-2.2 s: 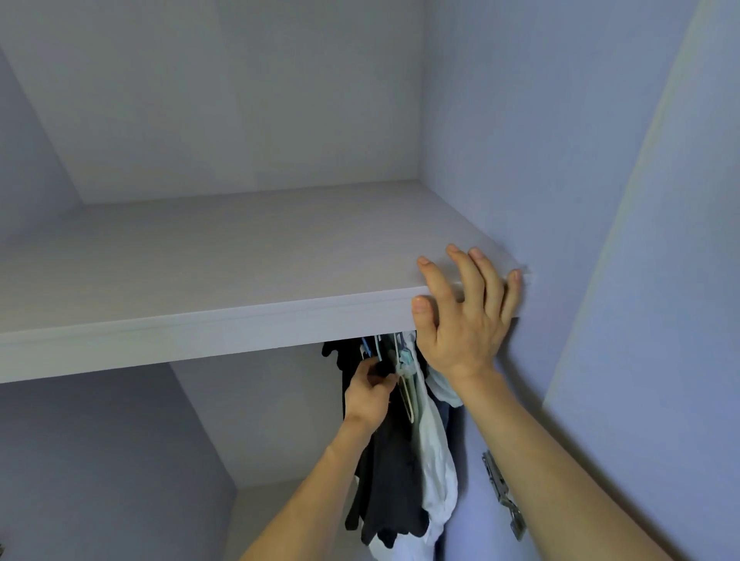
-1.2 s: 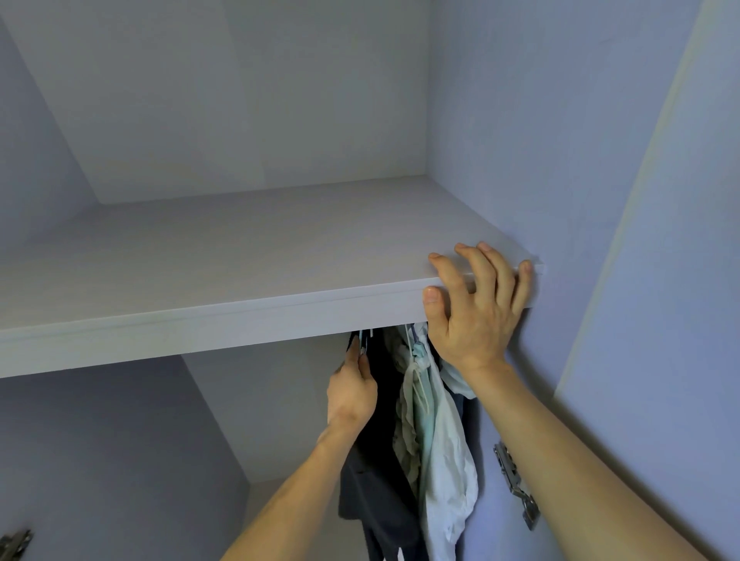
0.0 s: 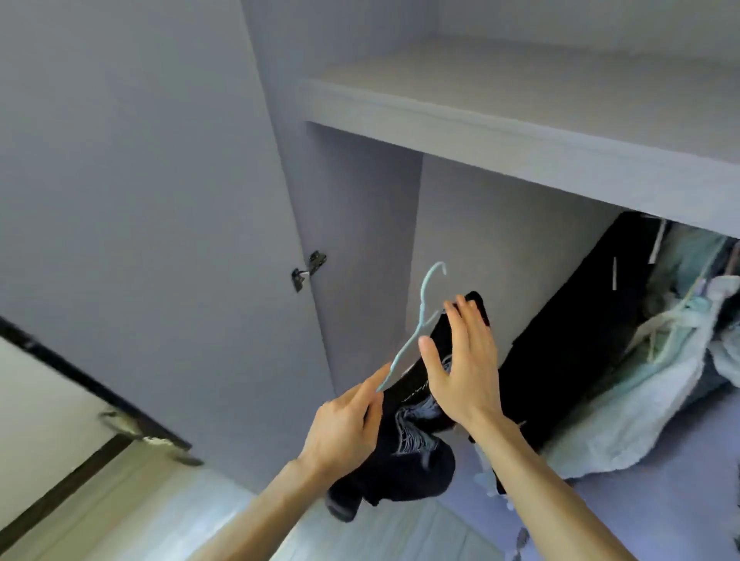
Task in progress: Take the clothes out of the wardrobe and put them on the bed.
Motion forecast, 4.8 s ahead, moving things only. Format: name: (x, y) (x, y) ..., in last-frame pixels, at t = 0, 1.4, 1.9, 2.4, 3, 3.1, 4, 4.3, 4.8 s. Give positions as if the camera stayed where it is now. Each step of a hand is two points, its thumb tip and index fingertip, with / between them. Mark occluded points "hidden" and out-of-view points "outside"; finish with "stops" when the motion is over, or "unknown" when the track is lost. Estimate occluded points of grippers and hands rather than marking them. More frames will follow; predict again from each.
black butterfly T-shirt on hanger: (410, 440) hidden hidden hidden outside outside outside stops

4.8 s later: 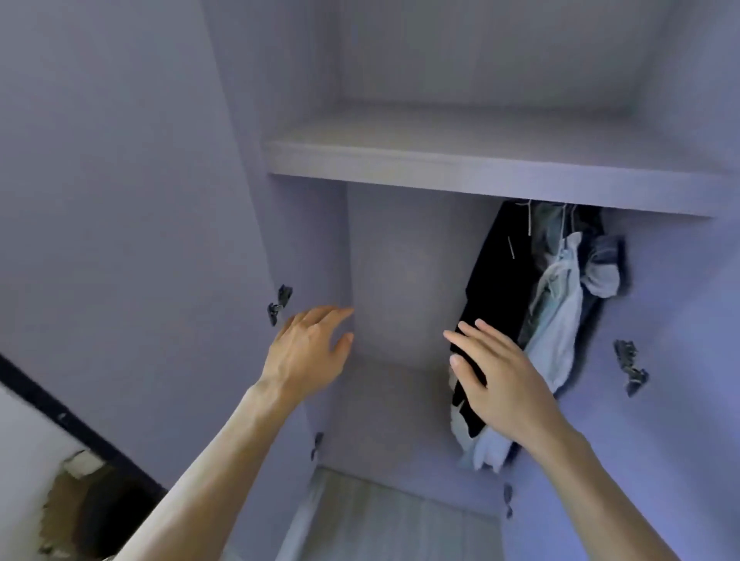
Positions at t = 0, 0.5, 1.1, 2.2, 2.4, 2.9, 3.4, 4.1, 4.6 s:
plain black gathered top on hanger: (497, 295) (497, 295) (497, 295) (535, 315) (520, 332) (435, 458) outside hidden hidden
left hand: (347, 332)/(349, 303) (478, 286)/(480, 265) (550, 260)/(537, 242) (543, 239)/(538, 234) (517, 272)/(518, 266) (420, 411)/(425, 389) outside unknown
right hand: (456, 357)/(447, 333) (593, 275)/(593, 245) (647, 162)/(650, 143) (646, 166)/(649, 155) (650, 164)/(660, 144) (430, 339)/(422, 335) outside unknown

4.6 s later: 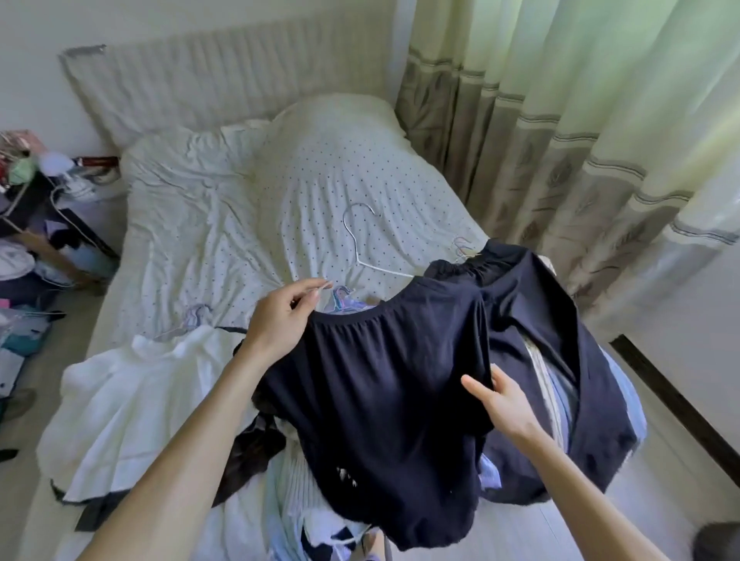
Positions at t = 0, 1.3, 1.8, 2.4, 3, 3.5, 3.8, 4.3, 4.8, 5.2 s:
plain black gathered top on hanger: (387, 411) (362, 391) (373, 402) stops
left hand: (315, 290)/(331, 281) (329, 313)/(332, 312) (474, 355)/(481, 350) unknown
right hand: (462, 380)/(463, 379) (404, 352)/(410, 342) (550, 418)/(542, 407) unknown

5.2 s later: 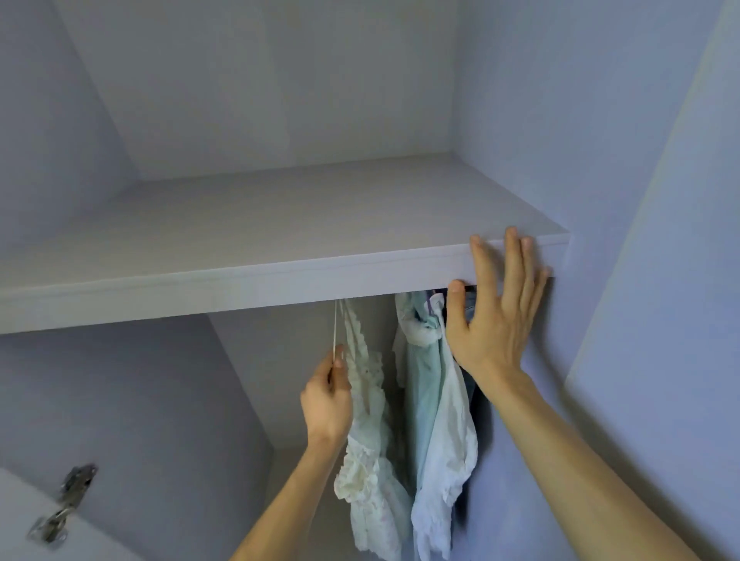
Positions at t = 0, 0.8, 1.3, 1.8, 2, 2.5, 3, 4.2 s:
white ruffled camisole on hanger: (368, 463) outside hidden hidden hidden hidden hidden hidden
right hand: (463, 278)/(480, 237) outside unknown

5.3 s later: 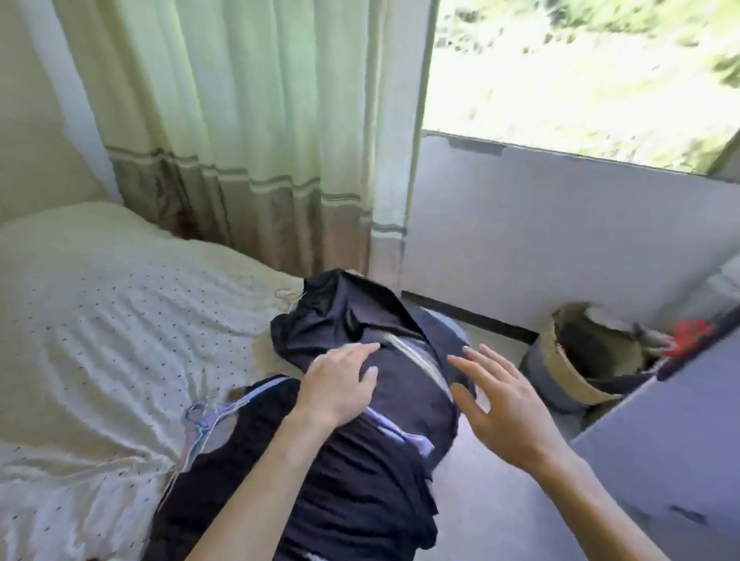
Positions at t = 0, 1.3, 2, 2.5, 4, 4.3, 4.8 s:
light blue garment on purple hanger: hidden outside outside outside outside outside (719, 410)
left hand: (374, 363)/(378, 337) outside unknown

